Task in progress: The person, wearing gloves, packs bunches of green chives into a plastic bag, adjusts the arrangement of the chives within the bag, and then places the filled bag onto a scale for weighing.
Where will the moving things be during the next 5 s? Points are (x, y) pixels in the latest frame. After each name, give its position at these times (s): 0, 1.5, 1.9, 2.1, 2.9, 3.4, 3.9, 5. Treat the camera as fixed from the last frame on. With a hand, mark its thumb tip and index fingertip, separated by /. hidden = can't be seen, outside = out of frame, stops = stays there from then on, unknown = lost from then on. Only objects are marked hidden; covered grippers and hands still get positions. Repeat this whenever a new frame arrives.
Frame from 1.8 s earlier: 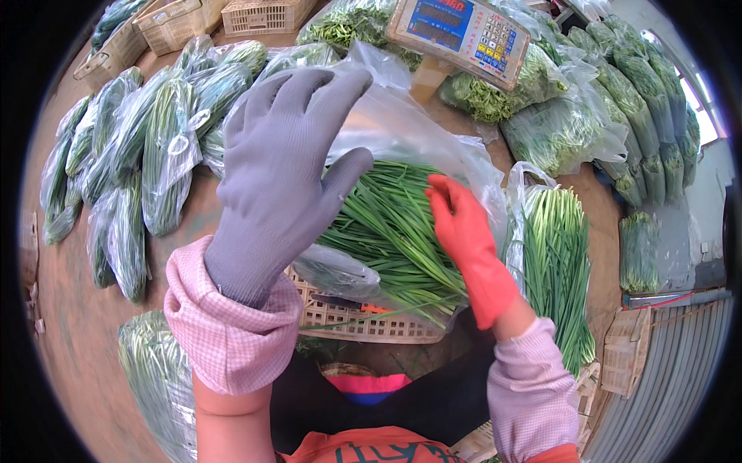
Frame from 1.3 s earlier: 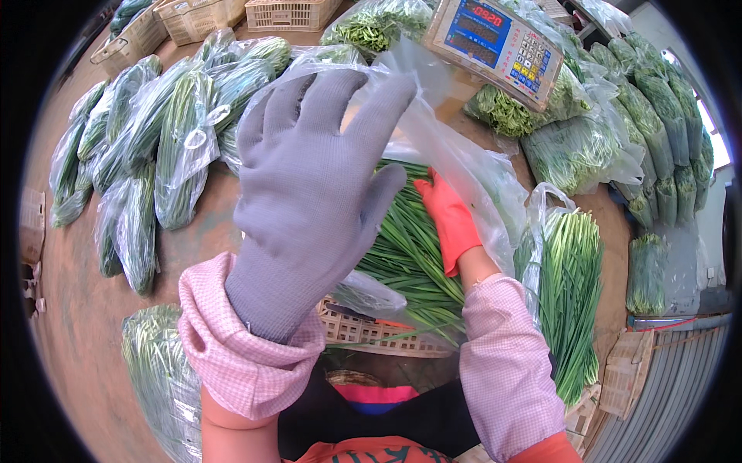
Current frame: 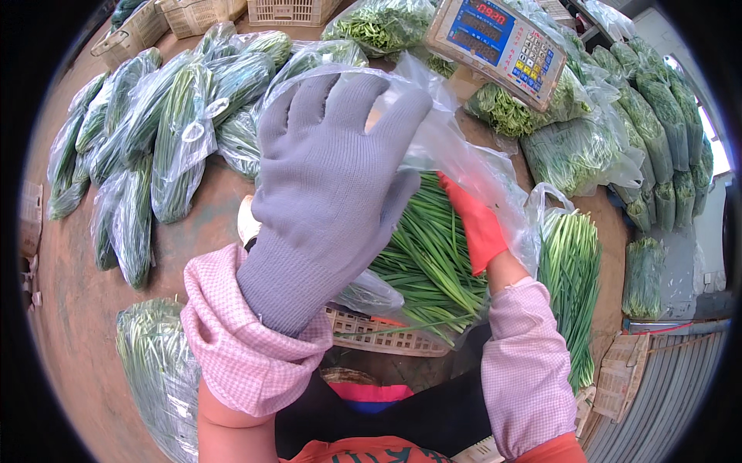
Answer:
clear plastic bag: (446, 150) (433, 160) (458, 164) (453, 165) (441, 166) (426, 192) (435, 206) (469, 249)
bunch of green chives: (417, 243) (422, 248) (407, 244) (407, 244) (407, 244) (407, 244) (426, 272) (433, 281)
stray chive leaves: hidden hidden (487, 225) (468, 225) (471, 240) (497, 253) (520, 289) hidden
left hand: (395, 172)/(423, 96) (390, 175)/(425, 104) (399, 182)/(444, 104) (367, 189)/(408, 112) (357, 193)/(398, 121) (411, 297)/(421, 283) (459, 242)/(466, 226) (455, 252)/(475, 232)
right hand: (430, 174)/(435, 160) (493, 187)/(486, 167) (488, 219)/(475, 214) (467, 220)/(451, 225) (465, 226)/(456, 224) (522, 248)/(505, 242) (530, 249)/(515, 245) outside

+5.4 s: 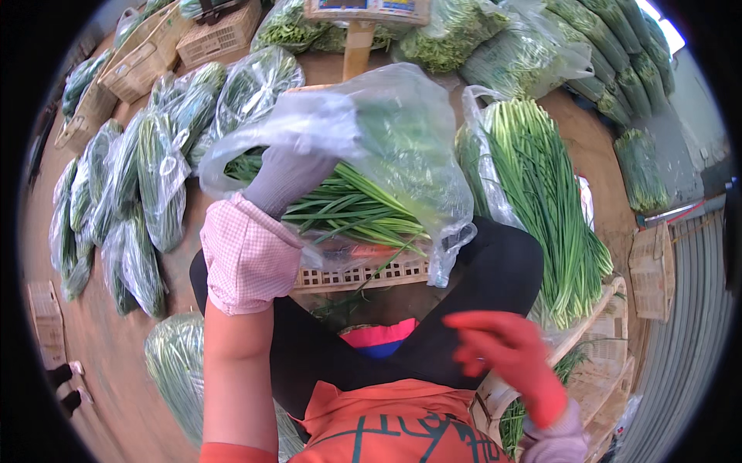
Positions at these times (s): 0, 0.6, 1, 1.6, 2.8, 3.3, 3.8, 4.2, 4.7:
clear plastic bag: (371, 145) (309, 97) (312, 117) (309, 120) (353, 105) (314, 137) (295, 131) (393, 128) (354, 73)
bunch of green chives: (348, 203) (348, 203) (350, 196) (354, 201) (328, 192) stops
left hand: (347, 140)/(352, 130) (283, 117)/(271, 97) (304, 152)/(306, 116) (312, 142)/(313, 112) (300, 111)/(285, 89) (263, 151)/(251, 106) (277, 154)/(274, 112) (331, 155)/(356, 123) (253, 53)/(259, 21)
right hand: (478, 330)/(467, 316) (405, 190)/(397, 157) (385, 194)/(374, 162) (382, 184)/(376, 172) (594, 365)/(604, 355) (399, 285)/(389, 274) (387, 190)/(388, 178) (419, 128)/(425, 101) (370, 144)/(371, 131)

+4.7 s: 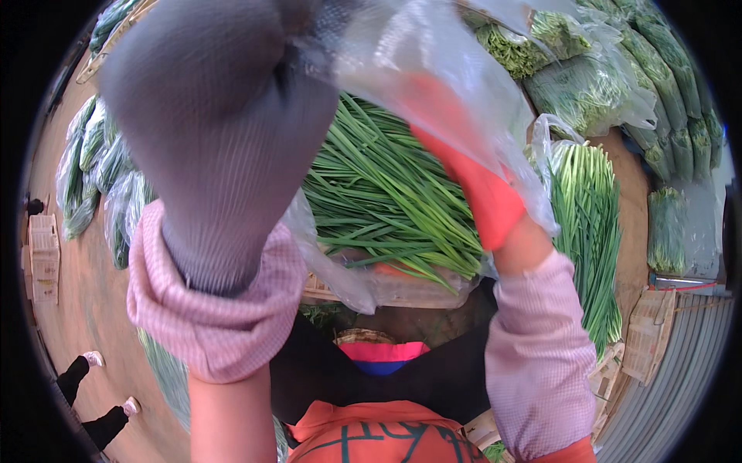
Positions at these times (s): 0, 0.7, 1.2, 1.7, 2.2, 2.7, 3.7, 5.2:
clear plastic bag: (429, 75) (400, 112) (438, 94) (434, 140) (403, 99) (375, 98) (477, 141) (451, 88)
bunch of green chives: (377, 191) (513, 187) (405, 172) (396, 166) (386, 159) (372, 182) (426, 192) (426, 192)
left hand: (299, 28)/outside (279, 95)/outside (267, 114)/(298, 53) (267, 132)/(251, 39) (305, 73)/(305, 36) (196, 96)/(215, 21) (387, 59)/(386, 2) (349, 38)/(369, 19)
right hand: (419, 153)/(422, 136) (419, 145)/(421, 130) (465, 131)/(466, 115) (407, 126)/(410, 112) (433, 101)/(425, 86) (469, 172)/(444, 146) (581, 175)/(571, 153) (524, 157)/(514, 146)

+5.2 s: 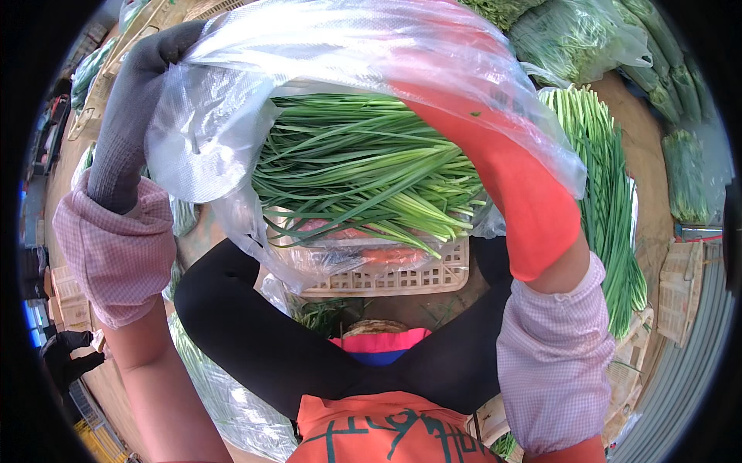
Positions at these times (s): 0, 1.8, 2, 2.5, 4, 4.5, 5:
clear plastic bag: (348, 64) (284, 89) (299, 87) (305, 88) (307, 106) (288, 82) (301, 126)
bunch of green chives: (359, 162) (358, 174) (316, 175) (366, 169) (345, 177) (345, 177) (366, 181)
small handful of chive leaves: hidden hidden hidden hidden (437, 157) (408, 157) (401, 159)
left hand: (213, 67)/(234, 38) (181, 72)/(194, 48) (201, 64)/(218, 40) (195, 74)/(215, 45) (231, 99)/(239, 79) (270, 236)/(290, 205) (348, 237)/(355, 196)
right hand: (475, 113)/(465, 103) (276, 128)/(279, 110) (325, 129)/(324, 117) (274, 114)/(290, 88) (445, 134)/(420, 162) (418, 127)/(388, 139) (449, 126)/(427, 130)

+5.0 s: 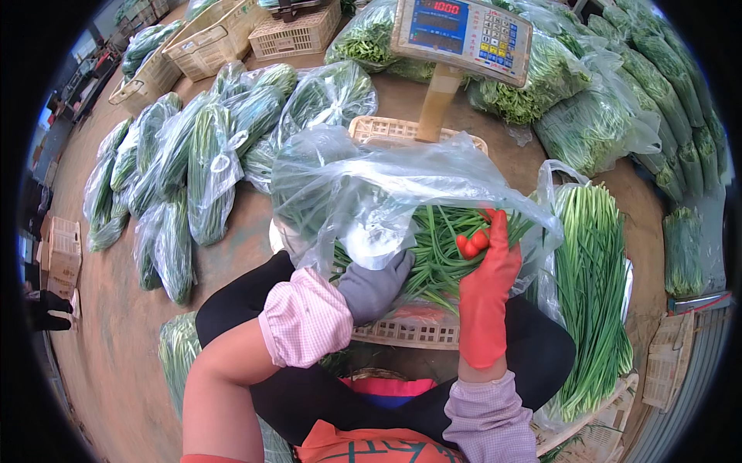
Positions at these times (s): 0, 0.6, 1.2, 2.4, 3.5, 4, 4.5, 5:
clear plastic bag: (388, 185) (386, 186) (384, 191) (397, 190) (419, 209) (403, 177) (383, 177) (370, 168)
bunch of green chives: (417, 243) (407, 250) (411, 264) (443, 261) (431, 285) stops
small handful of chive leaves: (458, 231) (429, 249) (433, 274) (543, 273) hidden hidden hidden hidden
left hand: (388, 288)/(402, 253) (393, 293)/(405, 264) (384, 268)/(396, 241) (428, 269)/(444, 215) (429, 227)/(433, 173) (387, 187)/(400, 134) (334, 171)/(334, 131) (317, 188)/(322, 151)
right hand: (502, 212)/(482, 211) (418, 219)/(425, 204) (422, 219)/(424, 215) (592, 223)/(568, 243) (586, 461)/(596, 450) (496, 233)/(509, 194) (493, 265)/(464, 231) (448, 189)/(448, 151)

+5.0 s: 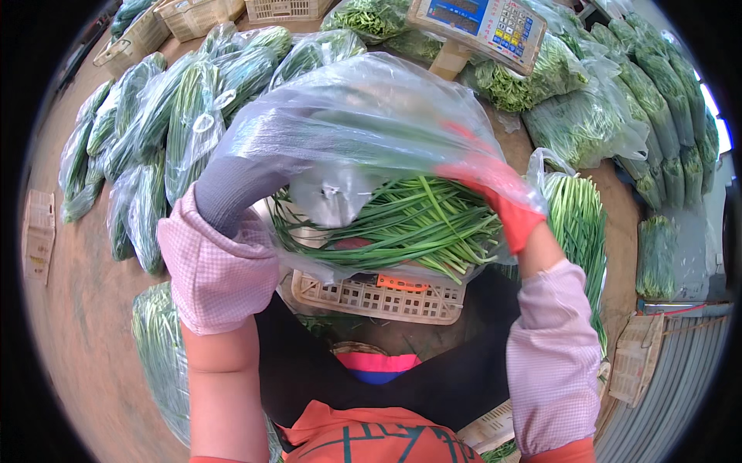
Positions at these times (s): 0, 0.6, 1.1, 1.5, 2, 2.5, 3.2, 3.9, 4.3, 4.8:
clear plastic bag: (371, 133) (454, 123) (449, 128) (393, 168) (390, 179) (367, 188) (381, 166) (379, 161) (369, 182) (378, 191)
bunch of green chives: (394, 214) (466, 187) (458, 173) (435, 193) (435, 193) (367, 176) (383, 138) (383, 138) (388, 149) (391, 175)
left hand: (323, 143)/(333, 107) (186, 41)/outside outside (357, 250)/(414, 210) (366, 291)/(364, 280) (359, 322)/(373, 303) (300, 191)/(282, 105) (345, 238)/(371, 207) (330, 283)/(353, 276) (359, 315)/(387, 308)
right hand: (446, 162)/(448, 126) (592, 172)/(588, 148) (548, 221)/(558, 185) (481, 221)/(486, 175) (465, 152)/(476, 140) (394, 178)/(390, 154) (443, 114)/(433, 88) (382, 196)/(391, 157) (383, 195)/(389, 161) (435, 169)/(429, 139)

